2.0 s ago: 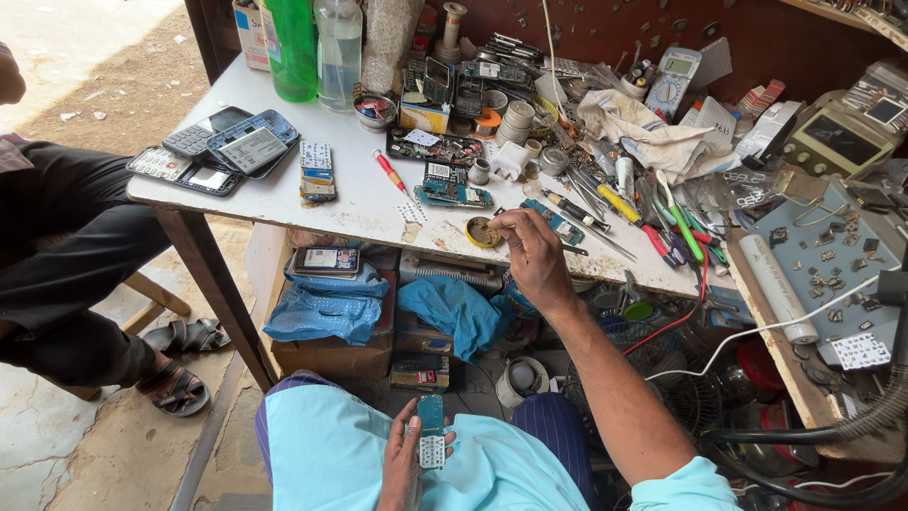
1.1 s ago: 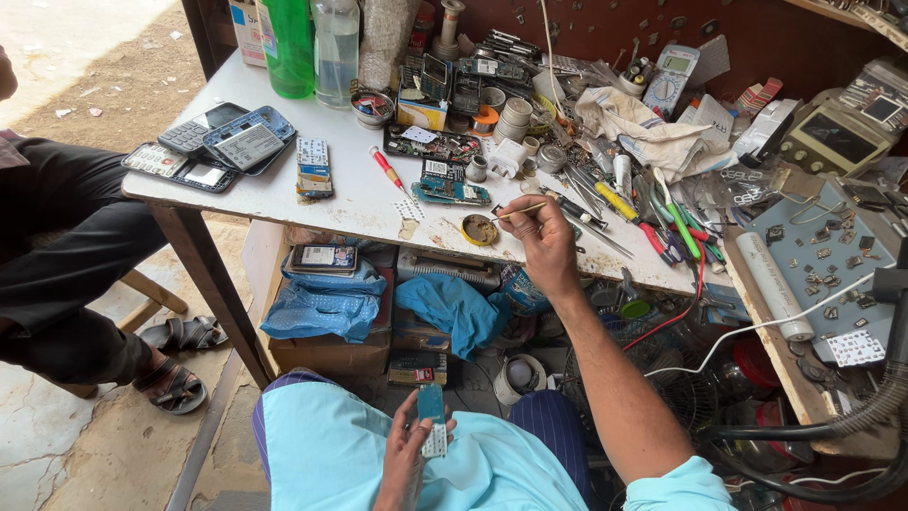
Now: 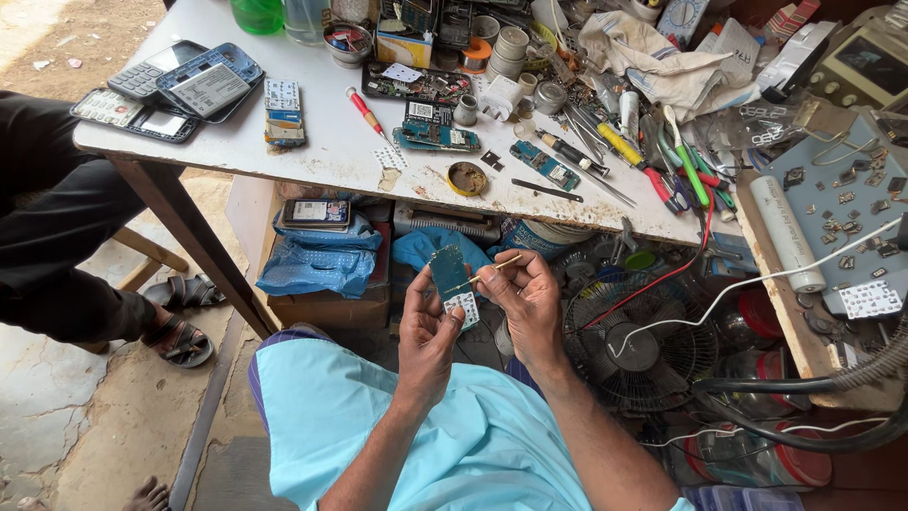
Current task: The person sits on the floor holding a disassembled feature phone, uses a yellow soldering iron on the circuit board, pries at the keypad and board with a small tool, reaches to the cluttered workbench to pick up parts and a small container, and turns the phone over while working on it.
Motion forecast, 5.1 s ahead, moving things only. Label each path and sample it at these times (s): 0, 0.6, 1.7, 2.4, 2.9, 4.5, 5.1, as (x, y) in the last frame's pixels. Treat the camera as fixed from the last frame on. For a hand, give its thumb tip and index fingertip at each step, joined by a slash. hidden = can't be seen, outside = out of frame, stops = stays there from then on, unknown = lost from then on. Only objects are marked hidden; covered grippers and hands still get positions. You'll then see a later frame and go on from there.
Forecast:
teal phone circuit board with white keypad sheet: (454, 285) (455, 287) (491, 333) (501, 339) (489, 334) hidden hidden
thin wooden stick: (482, 274) (491, 272) (661, 200) (650, 211) stops
left hand: (462, 307)/(439, 261) (465, 311)/(442, 261) (476, 342)/(478, 297) (488, 354)/(486, 306) (486, 354)/(478, 304) (440, 352)/(437, 331) unknown
right hand: (490, 273)/(498, 259) (492, 270)/(503, 258) (643, 215)/(652, 206) (565, 339)/(551, 322) (525, 362)/(492, 342) outside outside

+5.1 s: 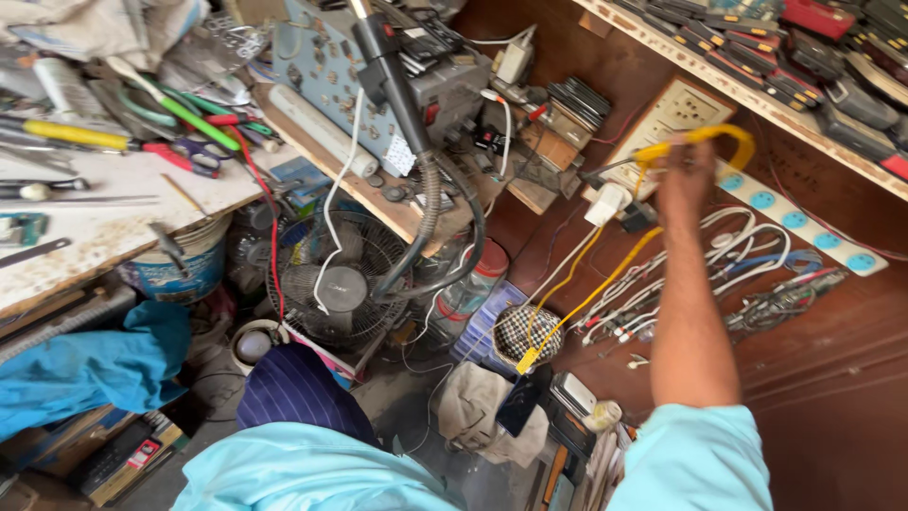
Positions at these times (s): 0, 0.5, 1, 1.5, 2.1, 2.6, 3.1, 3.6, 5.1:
yellow soldering iron: (648, 153) (567, 243) (278, 414) (223, 500) outside outside outside stops
right hand: (677, 137)/(677, 137) (600, 240)/(574, 236) (300, 413)/(306, 392) (240, 506)/(238, 480) outside/(234, 491) outside/(228, 501) outside/(225, 508) outside outside

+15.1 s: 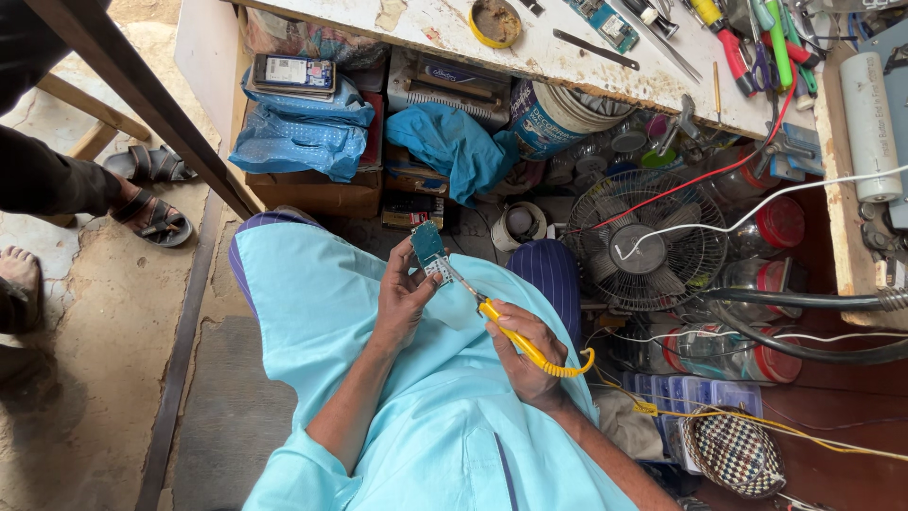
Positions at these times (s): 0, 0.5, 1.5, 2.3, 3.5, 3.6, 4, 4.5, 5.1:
yellow soldering iron: (495, 317) (498, 315) (498, 313) (496, 316) (496, 317) (496, 316) (495, 316) (499, 314) (564, 307)
right hand: (490, 333)/(503, 320) (492, 330)/(504, 318) (493, 328)/(507, 317) (492, 329)/(505, 318) (491, 330)/(504, 319) (492, 329)/(504, 318) (490, 331)/(504, 322) (494, 328)/(506, 317) (561, 322)/(582, 311)

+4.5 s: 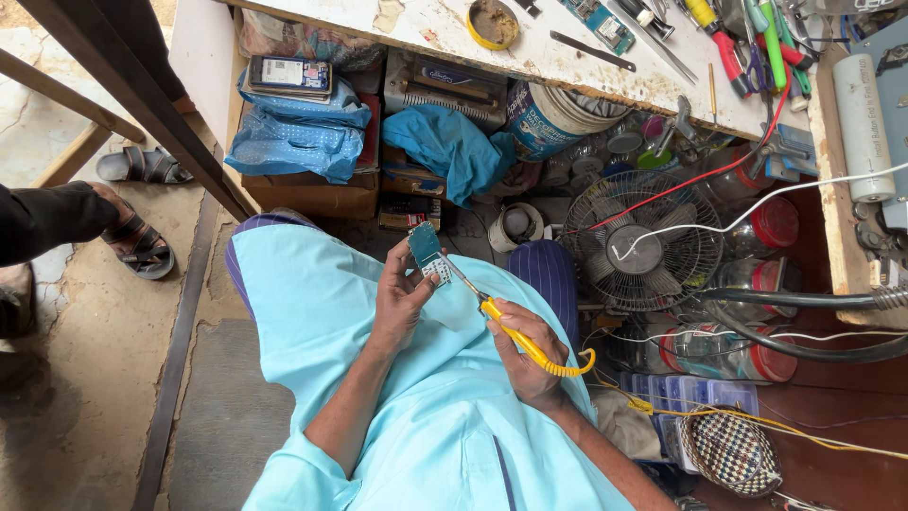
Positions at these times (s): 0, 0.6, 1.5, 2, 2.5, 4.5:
teal phone circuit board with white keypad sheet: (428, 253) (426, 254) (425, 256) (426, 255) (410, 257) (464, 235)
yellow soldering iron: (497, 315) (562, 307) (696, 297) outside outside hidden
left hand: (439, 277)/(422, 235) (434, 278)/(418, 235) (434, 278)/(418, 234) (436, 279)/(420, 232) (408, 282)/(399, 246) (452, 232)/(480, 201)
right hand: (492, 329)/(504, 318) (559, 322)/(580, 311) (712, 319)/(719, 310) unknown

